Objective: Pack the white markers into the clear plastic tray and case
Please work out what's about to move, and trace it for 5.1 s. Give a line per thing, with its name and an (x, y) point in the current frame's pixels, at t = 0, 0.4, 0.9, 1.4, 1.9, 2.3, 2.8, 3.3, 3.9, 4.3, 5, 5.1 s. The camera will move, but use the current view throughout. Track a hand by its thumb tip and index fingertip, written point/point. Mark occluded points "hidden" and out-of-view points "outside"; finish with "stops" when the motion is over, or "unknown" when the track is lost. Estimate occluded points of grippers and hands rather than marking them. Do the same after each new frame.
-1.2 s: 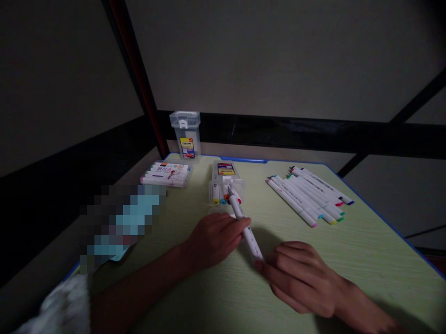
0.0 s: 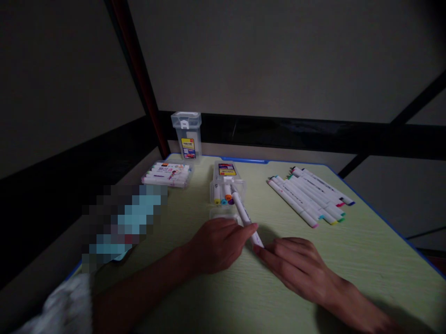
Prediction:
white marker with blue cap: (245, 218) (244, 214) (243, 207) (242, 204) (237, 196) (237, 194) stops
left hand: (244, 239)/(258, 229) (245, 243)/(260, 234) (244, 239)/(259, 227) (240, 231)/(254, 218) (238, 225)/(243, 202) (237, 224)/(243, 200) (236, 223)/(239, 194) (236, 225)/(239, 198) (247, 240)/(241, 238) (246, 244)/(243, 248) (243, 232)/(251, 212) (243, 231)/(250, 212)
right hand: (268, 257)/(254, 254) (268, 252)/(256, 246) (266, 250)/(250, 235) (263, 248)/(247, 232) (257, 261)/(243, 255) (251, 275)/(260, 283) (250, 271)/(259, 280) (251, 268)/(258, 277) (252, 268)/(255, 275) (255, 267)/(258, 278) stops

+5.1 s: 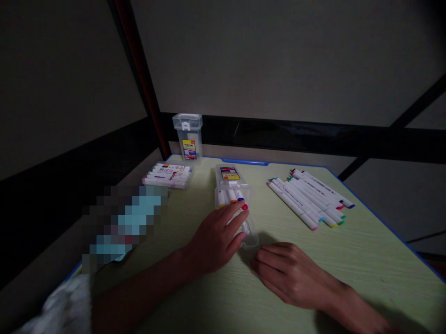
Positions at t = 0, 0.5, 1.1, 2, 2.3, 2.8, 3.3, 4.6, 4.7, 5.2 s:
white marker with pink cap: (291, 204) (291, 204) (291, 204) (291, 204) (288, 201) (279, 204) (266, 216) (263, 225) (263, 225) (263, 229)
left hand: (243, 233)/(250, 213) (242, 233)/(250, 220) (244, 235)/(251, 224) (245, 240)/(250, 233) (245, 240)/(249, 235) (246, 240)/(249, 236) (244, 241)/(248, 240) (244, 242)/(246, 244) stops
right hand: (256, 269)/(259, 280) (252, 267)/(251, 271) (258, 256)/(248, 253) (268, 224)/(269, 208) (268, 223)/(274, 206) (268, 224)/(269, 209) (274, 226)/(261, 218) (270, 229)/(255, 222) (268, 230)/(254, 223) (265, 232)/(254, 227)

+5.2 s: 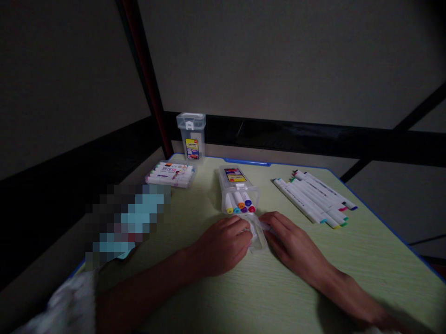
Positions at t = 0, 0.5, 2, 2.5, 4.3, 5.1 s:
white marker with pink cap: (269, 229) (273, 227) (290, 217) (298, 218) (305, 235) (291, 248)
left hand: (248, 242)/(248, 245) (248, 243)/(248, 244) (248, 243)/(248, 244) (248, 243)/(249, 244) (253, 241)/(259, 225) (265, 279)/(272, 253)
right hand: (268, 232)/(257, 227) (270, 228)/(264, 224) (293, 221)/(299, 210) (307, 221)/(326, 210) (342, 235)/(347, 234) (329, 227)/(326, 221)

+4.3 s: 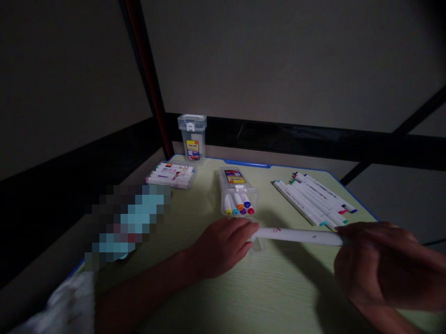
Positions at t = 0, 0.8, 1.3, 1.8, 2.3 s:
white marker with pink cap: (304, 237) (289, 250) (277, 255) (271, 257) (270, 257)
left hand: (253, 243)/(259, 227) (264, 281)/(271, 255) (252, 295)/(264, 266) (248, 285)/(260, 268) (250, 286)/(260, 269)
right hand: (341, 237)/(345, 236) (328, 229)/(325, 223) (310, 235)/(294, 227) (300, 239)/(289, 234) (298, 238)/(289, 226)

